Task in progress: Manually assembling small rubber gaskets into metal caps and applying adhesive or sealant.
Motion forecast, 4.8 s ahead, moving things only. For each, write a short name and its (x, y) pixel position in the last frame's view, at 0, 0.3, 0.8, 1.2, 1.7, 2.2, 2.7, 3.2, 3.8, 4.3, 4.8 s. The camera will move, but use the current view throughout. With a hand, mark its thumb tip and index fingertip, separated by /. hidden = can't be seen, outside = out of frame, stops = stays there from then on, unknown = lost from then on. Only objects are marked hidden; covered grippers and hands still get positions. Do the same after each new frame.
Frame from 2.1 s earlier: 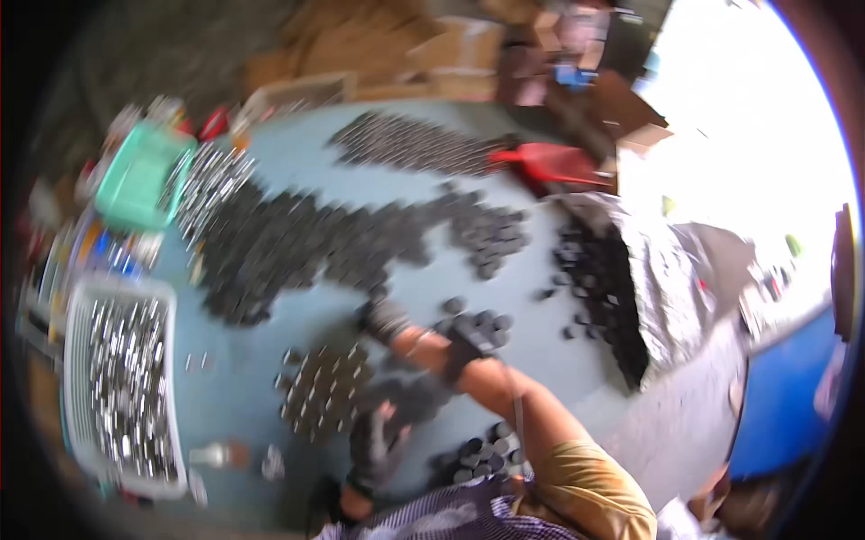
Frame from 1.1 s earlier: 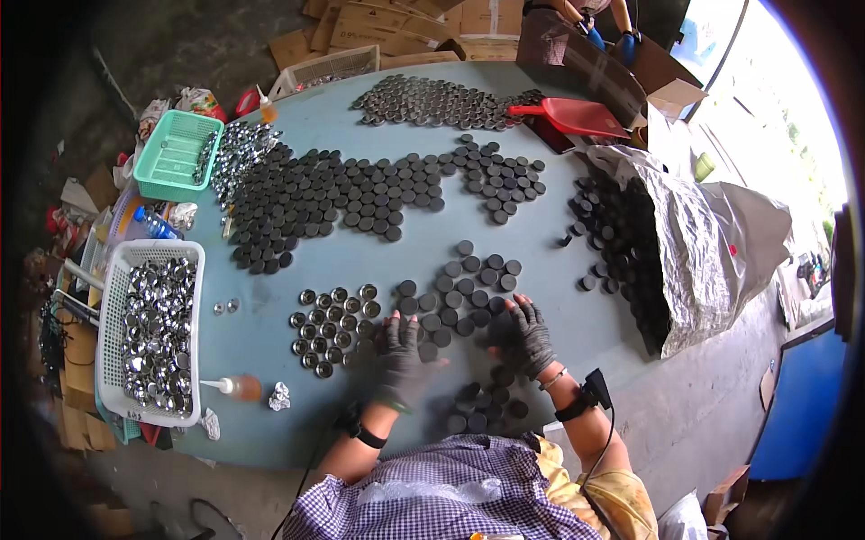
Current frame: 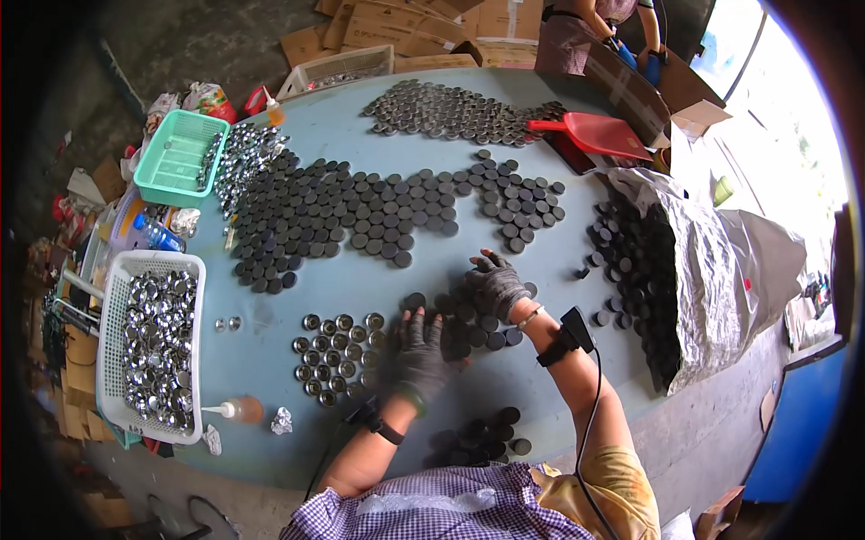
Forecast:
bunch of black caps: (473, 319) (473, 318) (482, 315) (484, 319) (482, 308) (457, 240) (455, 238) hidden hidden hidden hidden
small heap of black caps: (489, 437) (489, 437) (489, 437) (489, 437) (489, 437) (489, 437) (489, 437) (468, 441) (428, 435) (422, 434) (420, 429)
round black cap: (415, 301) (415, 301) (415, 301) (415, 301) (414, 296) (403, 242) hidden hidden hidden hidden hidden
round black cap: (474, 275) (475, 274) (552, 337) (515, 377) hidden hidden hidden hidden hidden hidden hidden
left hand: (467, 359)/(436, 313) (471, 360)/(439, 313) (463, 359)/(436, 312) (462, 361)/(434, 316) (467, 354)/(436, 306) (466, 282)/(425, 244) (460, 293)/(436, 258) (456, 451)/(466, 415) (431, 446)/(412, 413) (469, 417)/(459, 378) (571, 296)/(569, 262)
right hand: (469, 299)/(465, 279) (475, 296)/(471, 279) (547, 338)/(547, 337) (513, 378)/(514, 371) (489, 349)/(513, 299) (469, 278)/(490, 230) (472, 288)/(493, 249) (479, 448)/(484, 402) (424, 434)/(414, 394) (591, 352)/(616, 337) (613, 312)/(639, 302)

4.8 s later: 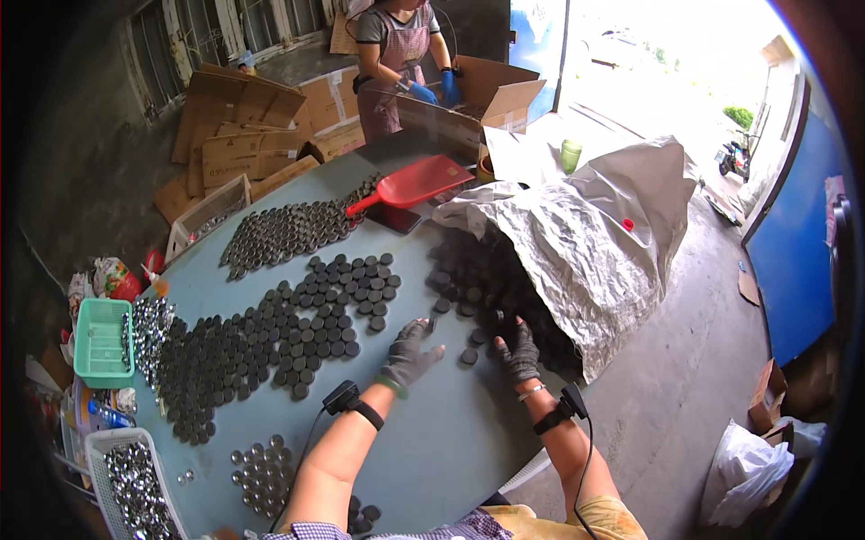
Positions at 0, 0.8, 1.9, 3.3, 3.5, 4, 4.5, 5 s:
handful of black caps: (476, 337) (468, 350) (343, 508) (365, 512) stops
round black cap: hidden hidden hidden (310, 502) (304, 499) (294, 497) (287, 438) (296, 398)
left hand: (440, 349)/(423, 320) (471, 339)/(469, 322) (316, 508)/(301, 498) (335, 511)/(308, 498) (327, 509)/(302, 497) (314, 506)/(289, 493) (286, 508)/(266, 499) (310, 504)/(296, 494)
right hand: (493, 340)/(516, 316) (469, 337)/(471, 320) (379, 502)/(364, 476) (327, 500)/(323, 494) (314, 487)/(308, 473) (307, 497)/(301, 487) (295, 442)/(289, 430) (310, 403)/(303, 389)

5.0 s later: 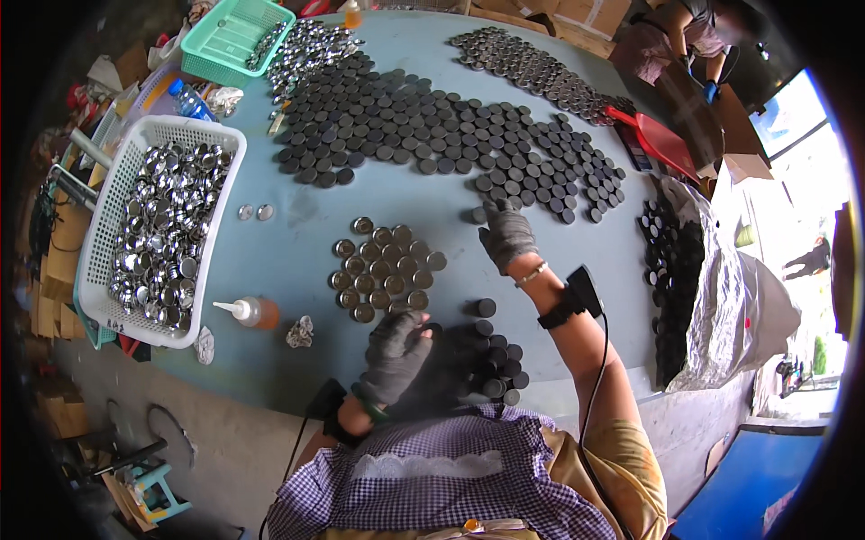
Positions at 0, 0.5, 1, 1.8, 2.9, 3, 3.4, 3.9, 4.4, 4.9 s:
round black cap: hidden hidden (457, 317) (454, 316) (528, 235) stops
round black cap: hidden hidden hidden hidden (434, 332) (435, 329) (457, 326) (453, 330) stops
left hand: (431, 332)/(429, 314) (470, 332)/(474, 315) (453, 330)/(455, 308) (449, 332)/(442, 306) (430, 344)/(436, 318) (432, 342)/(440, 314) (458, 345)/(452, 310) (452, 347)/(442, 311) (449, 343)/(443, 307) (447, 342)/(441, 300)
right hand: (486, 228)/(488, 211) (480, 306)/(485, 289) (469, 318)/(456, 310) (471, 319)/(461, 303) (502, 285)/(511, 261) (490, 304)/(497, 285) (475, 327)/(463, 325) (482, 321)/(469, 304) (462, 339)/(454, 328) (478, 323)/(468, 301)

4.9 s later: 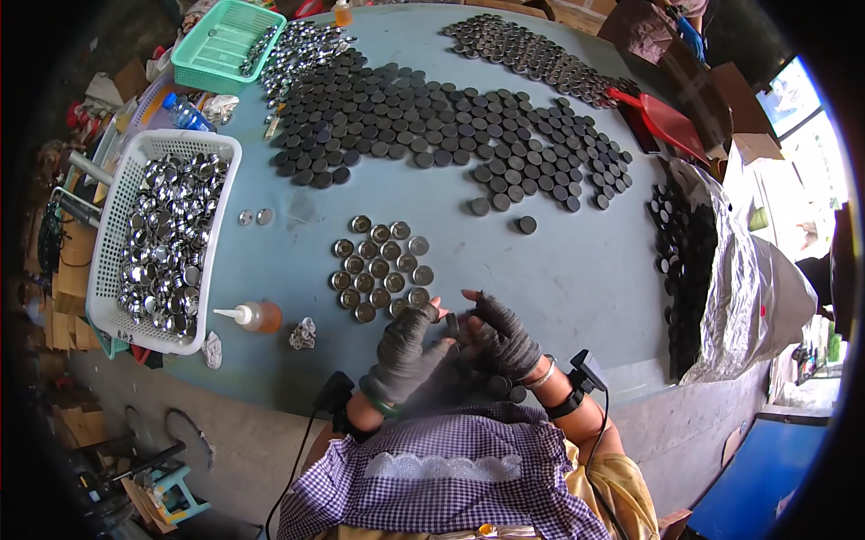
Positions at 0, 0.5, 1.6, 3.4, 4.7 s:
round black cap: (451, 325) (436, 311) (497, 245) stops
round black cap: hidden hidden (459, 306) (518, 242) (520, 246)
left hand: (446, 339)/(436, 297) (432, 334)/(419, 296) (469, 339)/(475, 316) (437, 372)/(435, 345) (425, 332)/(422, 320)
right hand: (475, 319)/(465, 296) (440, 327)/(436, 307) (501, 304)/(503, 285) (499, 275)/(507, 245) (443, 332)/(443, 313)

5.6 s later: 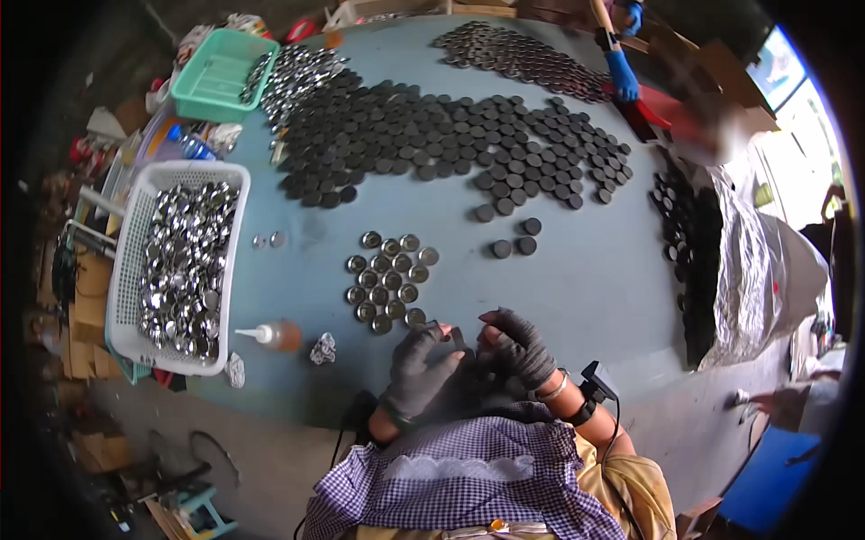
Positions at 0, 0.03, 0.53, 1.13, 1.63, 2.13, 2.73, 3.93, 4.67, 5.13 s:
round black cap: (457, 337) (453, 338) (424, 334) (494, 267) stops
round black cap: hidden hidden hidden (430, 369) (442, 353) (435, 341) (429, 256) (476, 235) stops
round black cap: hidden hidden hidden hidden hidden hidden hidden (455, 334) (412, 296) (463, 249)
left hand: (456, 353)/(446, 329) (453, 355)/(442, 329) (416, 357)/(403, 335) (427, 384)/(427, 360) (445, 369)/(434, 344) (438, 355)/(426, 331) (420, 344)/(409, 322) (454, 349)/(440, 314) (408, 337)/(384, 312) (457, 352)/(459, 330)
right hand: (489, 331)/(479, 321) (484, 333)/(475, 322) (424, 346)/(422, 330) (491, 279)/(489, 254) (464, 345)/(454, 320) (446, 344)/(440, 325) (432, 266)/(429, 253) (474, 323)/(462, 309) (413, 307)/(410, 291) (471, 270)/(466, 245)

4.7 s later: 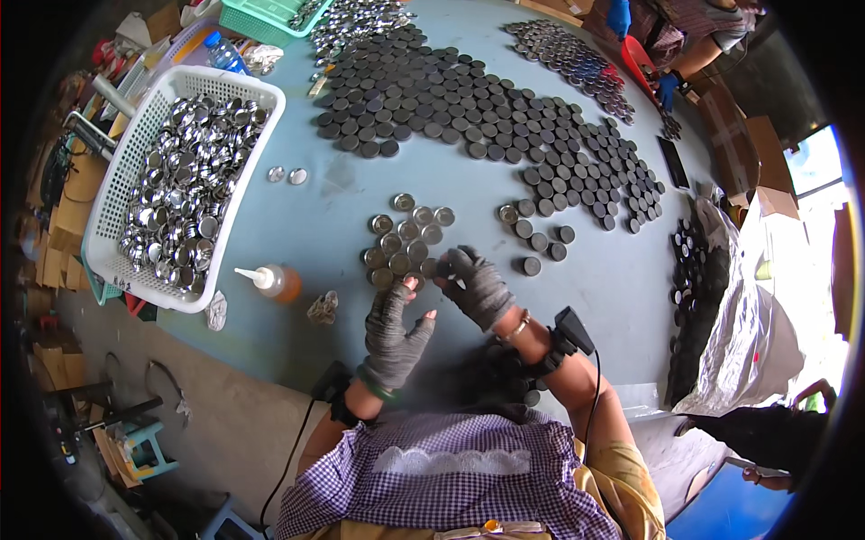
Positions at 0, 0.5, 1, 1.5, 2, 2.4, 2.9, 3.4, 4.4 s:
round black cap: (443, 270) (506, 236) stops
round black cap: hidden hidden (516, 316) (491, 323) (440, 296) (433, 270) (518, 257) stops
round black cap: hidden hidden hidden hidden hidden hidden (454, 369) (476, 350) (406, 285)
left hand: (430, 313)/(416, 280) (472, 340)/(483, 318) (503, 341)/(512, 326) (482, 339)/(481, 308) (434, 317)/(423, 290) (420, 355)/(418, 329) (454, 385)/(461, 352) (468, 363)/(465, 327) (392, 336)/(370, 312)
right hand: (439, 281)/(441, 264) (506, 260)/(510, 234) (538, 310)/(546, 287) (507, 319)/(504, 298) (439, 307)/(441, 289) (441, 285)/(440, 268) (508, 322)/(514, 299) (492, 347)/(480, 342) (404, 303)/(402, 278)

